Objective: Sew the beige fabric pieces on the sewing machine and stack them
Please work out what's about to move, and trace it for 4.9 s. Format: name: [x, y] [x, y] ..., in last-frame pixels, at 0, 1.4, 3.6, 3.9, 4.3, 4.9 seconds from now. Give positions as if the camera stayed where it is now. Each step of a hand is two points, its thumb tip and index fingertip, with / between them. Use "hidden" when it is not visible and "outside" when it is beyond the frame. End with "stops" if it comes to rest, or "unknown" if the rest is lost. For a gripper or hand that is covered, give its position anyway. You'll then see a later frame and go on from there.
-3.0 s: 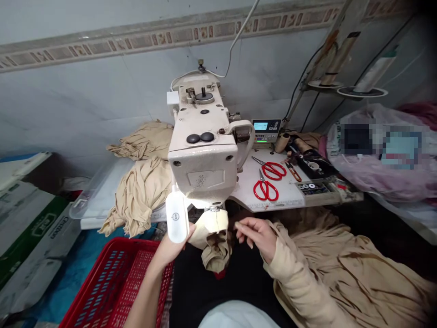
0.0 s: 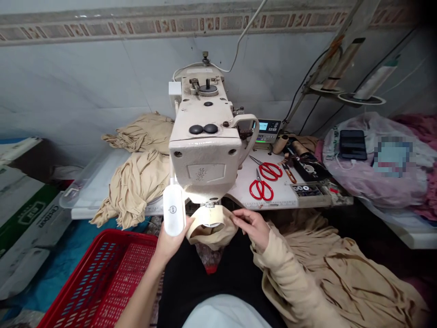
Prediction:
beige fabric garment: [212, 228] [198, 272] [208, 229] [203, 234] [213, 251] [218, 256]
left hand: [191, 218]/[190, 224] [202, 261]/[195, 270] [195, 214]/[190, 220] [190, 226]/[189, 230] [203, 254]/[203, 258] [212, 245]/[208, 251]
right hand: [232, 217]/[231, 217] [201, 264]/[203, 259] [232, 217]/[230, 215] [217, 245]/[215, 243] [212, 249]/[212, 261] [221, 248]/[222, 253]

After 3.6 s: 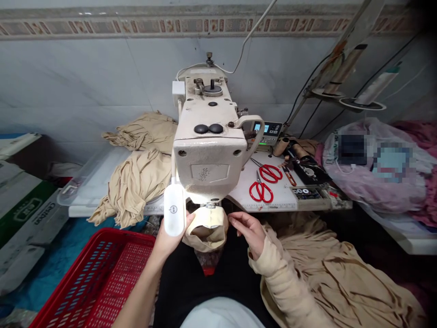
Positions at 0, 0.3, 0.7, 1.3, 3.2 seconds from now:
beige fabric garment: [207, 230] [203, 235] [212, 252] [217, 257] [210, 228]
left hand: [194, 214]/[190, 220] [189, 226]/[188, 231] [202, 255]/[202, 260] [211, 246]/[207, 253] unknown
right hand: [231, 218]/[230, 216] [216, 247]/[214, 245] [211, 251]/[211, 262] [220, 250]/[220, 254] [231, 213]/[231, 216]

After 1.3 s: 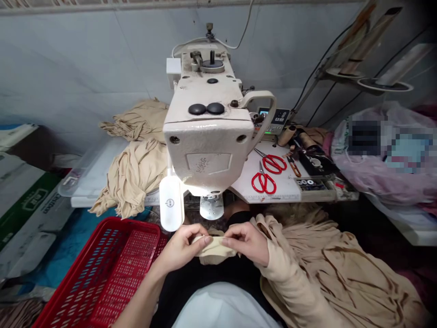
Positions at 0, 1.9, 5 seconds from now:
beige fabric garment: [217, 249] [211, 220] [124, 170]
right hand: [220, 241]/[221, 245] [232, 205]/[232, 207] unknown

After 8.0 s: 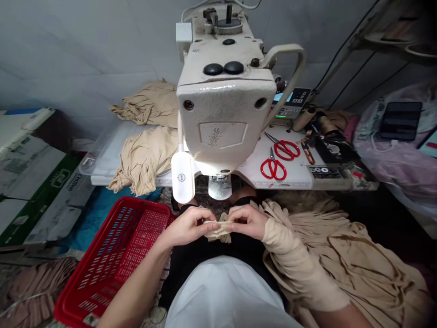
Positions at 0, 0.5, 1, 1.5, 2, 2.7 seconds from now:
beige fabric garment: [221, 231] [214, 222] [219, 214] [226, 205] [222, 203] [219, 222]
left hand: [220, 225]/[218, 231] [206, 210]/[211, 206] [206, 194]/[207, 196] [216, 177]/[204, 187] [204, 182]/[204, 187] [211, 235]/[208, 237]
right hand: [226, 230]/[227, 232] [226, 210]/[227, 218] [229, 193]/[232, 205] [236, 181]/[238, 188] [240, 184]/[238, 185] [225, 217]/[217, 222]

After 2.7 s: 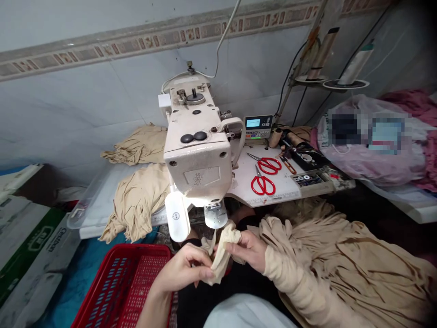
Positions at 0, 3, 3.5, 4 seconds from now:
beige fabric garment: [221, 252] [220, 252] [221, 249] [229, 246]
left hand: [215, 270]/[213, 273] [222, 261]/[221, 265] [190, 253]/[191, 256] [198, 263]/[195, 274]
right hand: [226, 247]/[219, 254] [217, 253]/[221, 260] [244, 225]/[247, 226] [247, 206]/[250, 209]

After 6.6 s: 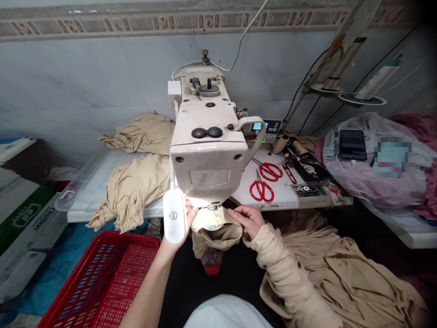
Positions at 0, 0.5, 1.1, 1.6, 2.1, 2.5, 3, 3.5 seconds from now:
beige fabric garment: [216, 230] [204, 233] [224, 284] [217, 252] [215, 245] [216, 236] [219, 227] [212, 230]
left hand: [199, 208]/[197, 213] [190, 224]/[189, 227] [221, 271]/[219, 264] [204, 239]/[208, 241] [201, 232]/[204, 236] [202, 215]/[197, 219] unknown
right hand: [229, 211]/[230, 216] [214, 247]/[217, 249] [214, 283]/[227, 286] [223, 238]/[223, 246] [223, 226]/[225, 235] [226, 212]/[228, 220] [229, 204]/[230, 210] [234, 211]/[235, 215]

